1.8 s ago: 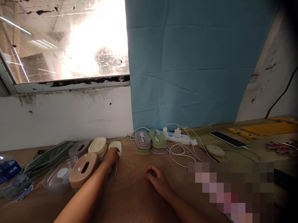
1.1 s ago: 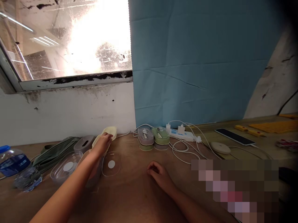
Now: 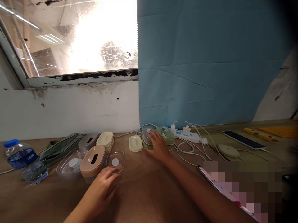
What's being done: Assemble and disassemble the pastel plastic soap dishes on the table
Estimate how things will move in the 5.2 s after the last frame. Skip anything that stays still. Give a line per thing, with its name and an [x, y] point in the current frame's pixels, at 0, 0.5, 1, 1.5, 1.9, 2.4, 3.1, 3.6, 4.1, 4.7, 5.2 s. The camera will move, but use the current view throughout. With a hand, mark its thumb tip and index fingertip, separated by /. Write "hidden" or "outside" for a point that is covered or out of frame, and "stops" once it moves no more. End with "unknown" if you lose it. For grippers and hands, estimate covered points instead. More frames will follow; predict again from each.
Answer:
clear soap dish lid: [149, 132] [147, 132] [144, 155] [149, 194] [144, 170] [117, 160] [117, 163] stops
grey slotted soap dish shell: [148, 136] [146, 136] [144, 161] [148, 200] [149, 200] [149, 200] [149, 200] [149, 200] [150, 200] [146, 167] [130, 153]
left hand: [115, 182]/[122, 176] [111, 180]/[119, 173] [117, 197]/[126, 186] [137, 214]/[141, 179] [134, 183]/[133, 165] [110, 184]/[111, 177] [109, 180]/[112, 175] [106, 182]/[112, 174] outside/[149, 210] [142, 172]/[141, 172] [127, 142]/[127, 142]
right hand: [150, 146]/[147, 135] [151, 144]/[144, 134] [157, 173]/[146, 162] outside/[152, 185] [153, 167]/[154, 166] [119, 149]/[120, 149] [118, 155]/[119, 153] [120, 153]/[123, 152] [165, 220]/[155, 178] [173, 210]/[166, 173] [183, 216]/[166, 210]

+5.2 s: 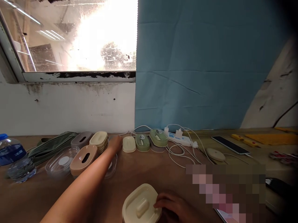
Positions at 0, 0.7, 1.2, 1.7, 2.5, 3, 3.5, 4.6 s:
grey slotted soap dish shell: [122, 153] [112, 142] stops
cream soap dish tray: [142, 206] [146, 203] [145, 195] [127, 138] [126, 142] stops
clear soap dish lid: [142, 140] [142, 140] [142, 140] [142, 140] [141, 139] [146, 158] [133, 178] [105, 160]
green slotted soap dish shell: [142, 144] [142, 144] [142, 144] [142, 144] [138, 142] [145, 163] [138, 157] [135, 185]
left hand: [121, 143]/[121, 143] [128, 150]/[129, 147] [124, 151]/[126, 149] [105, 190]/[112, 188] [106, 191]/[111, 191] [107, 191]/[112, 193] [112, 202]/[120, 201] [108, 185]/[112, 171]
right hand: [168, 215]/[152, 209] [170, 210]/[157, 211] [166, 212]/[155, 212] [127, 145]/[124, 143] [139, 148]/[140, 140] [147, 164]/[148, 156] [135, 161]/[134, 169] [143, 206]/[137, 171]

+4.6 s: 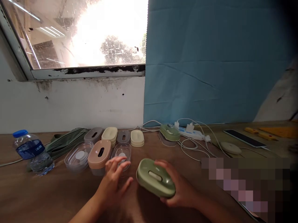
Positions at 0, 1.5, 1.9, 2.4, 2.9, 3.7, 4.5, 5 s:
green slotted soap dish shell: [156, 178] [129, 127] [127, 131] [127, 131] [124, 134] stops
cream soap dish tray: hidden [155, 200] [156, 196] [156, 197] [158, 196] [139, 136] stops
clear soap dish lid: [169, 130] [169, 130] [169, 130] [169, 130] [169, 130] [169, 130] [168, 129] [166, 137]
green slotted soap dish shell: [170, 134] [170, 134] [170, 134] [170, 134] [170, 134] [170, 134] [167, 131] [166, 142]
left hand: [128, 177]/[131, 164] [133, 132]/[130, 131] [131, 135]/[130, 134] [131, 138]/[129, 136] [146, 212]/[145, 214] [141, 140]/[140, 142] [140, 202]/[144, 205] [133, 198]/[137, 196]
right hand: [164, 198]/[155, 164] [175, 198]/[172, 199] [178, 200]/[173, 201] [178, 201]/[174, 203] [179, 194]/[175, 196] [183, 185]/[182, 189] [164, 135]/[175, 126] [168, 151]/[172, 132]

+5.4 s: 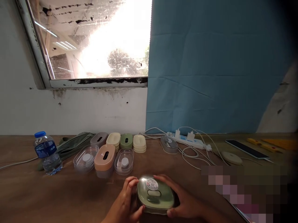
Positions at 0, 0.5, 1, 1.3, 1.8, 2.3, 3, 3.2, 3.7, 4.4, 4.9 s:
clear soap dish lid: [155, 189] [155, 190] [157, 190] [156, 168] [126, 158] [123, 158] stops
green slotted soap dish shell: [155, 195] [154, 190] [157, 191] [158, 187] [158, 186] [160, 186] [160, 164] [140, 135] [128, 135] [126, 138] [126, 138]
cream soap dish tray: hidden hidden hidden hidden hidden hidden [172, 182] [171, 172] [167, 172] [159, 177] [159, 150]
left hand: [140, 207]/[140, 183] [142, 208]/[140, 185] [152, 197]/[150, 179] [149, 181]/[147, 175] [128, 166]/[130, 167] [146, 204]/[150, 182] [155, 171]/[155, 170] [143, 144]/[142, 142] [133, 141]/[131, 141] [142, 161]/[145, 160] [139, 187]/[144, 190]
right hand: [171, 220]/[155, 178] [167, 202]/[158, 175] [166, 198]/[161, 179] [184, 179]/[170, 168] [177, 192]/[166, 184] [173, 208]/[163, 170] [185, 175]/[175, 161] [177, 173]/[177, 161] [168, 184]/[169, 174] [175, 194]/[162, 183] [164, 162]/[160, 158]

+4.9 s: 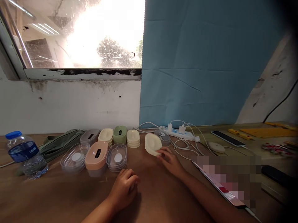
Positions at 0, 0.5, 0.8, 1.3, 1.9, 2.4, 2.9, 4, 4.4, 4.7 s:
cream soap dish tray: [153, 144] [132, 134] stops
clear soap dish lid: [162, 134] [162, 134] [162, 134] [162, 134] [159, 133] [153, 152] [150, 152] [117, 152] stops
grey slotted soap dish shell: [163, 138] [163, 138] [163, 138] [163, 138] [158, 136] [154, 155] [154, 171] [154, 171] [155, 170] [151, 169]
left hand: [134, 183]/[139, 185] [130, 183]/[135, 183] [131, 185]/[136, 184] [131, 182]/[136, 183] [130, 182]/[135, 182] [131, 181]/[136, 181] [131, 183]/[136, 180] [124, 170]/[130, 163] [121, 169]/[130, 162] [129, 175]/[134, 164]
right hand: [158, 156]/[155, 153] [136, 138]/[134, 137] [137, 140]/[133, 139] [136, 142]/[132, 140] [155, 140]/[160, 131] [155, 161]/[152, 148] [155, 164]/[152, 150] [133, 147]/[131, 145] [165, 187]/[154, 157] [159, 186]/[151, 161]

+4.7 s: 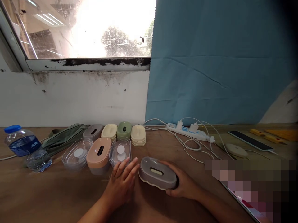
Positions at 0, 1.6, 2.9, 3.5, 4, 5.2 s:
grey slotted soap dish shell: [158, 173] [145, 158] [142, 160] stops
cream soap dish tray: hidden [146, 129] [139, 133] stops
left hand: [133, 177]/[139, 166] [154, 147]/[149, 140] [137, 202]/[141, 199] [135, 197]/[131, 203] [133, 199]/[126, 206] [133, 200]/[124, 207]

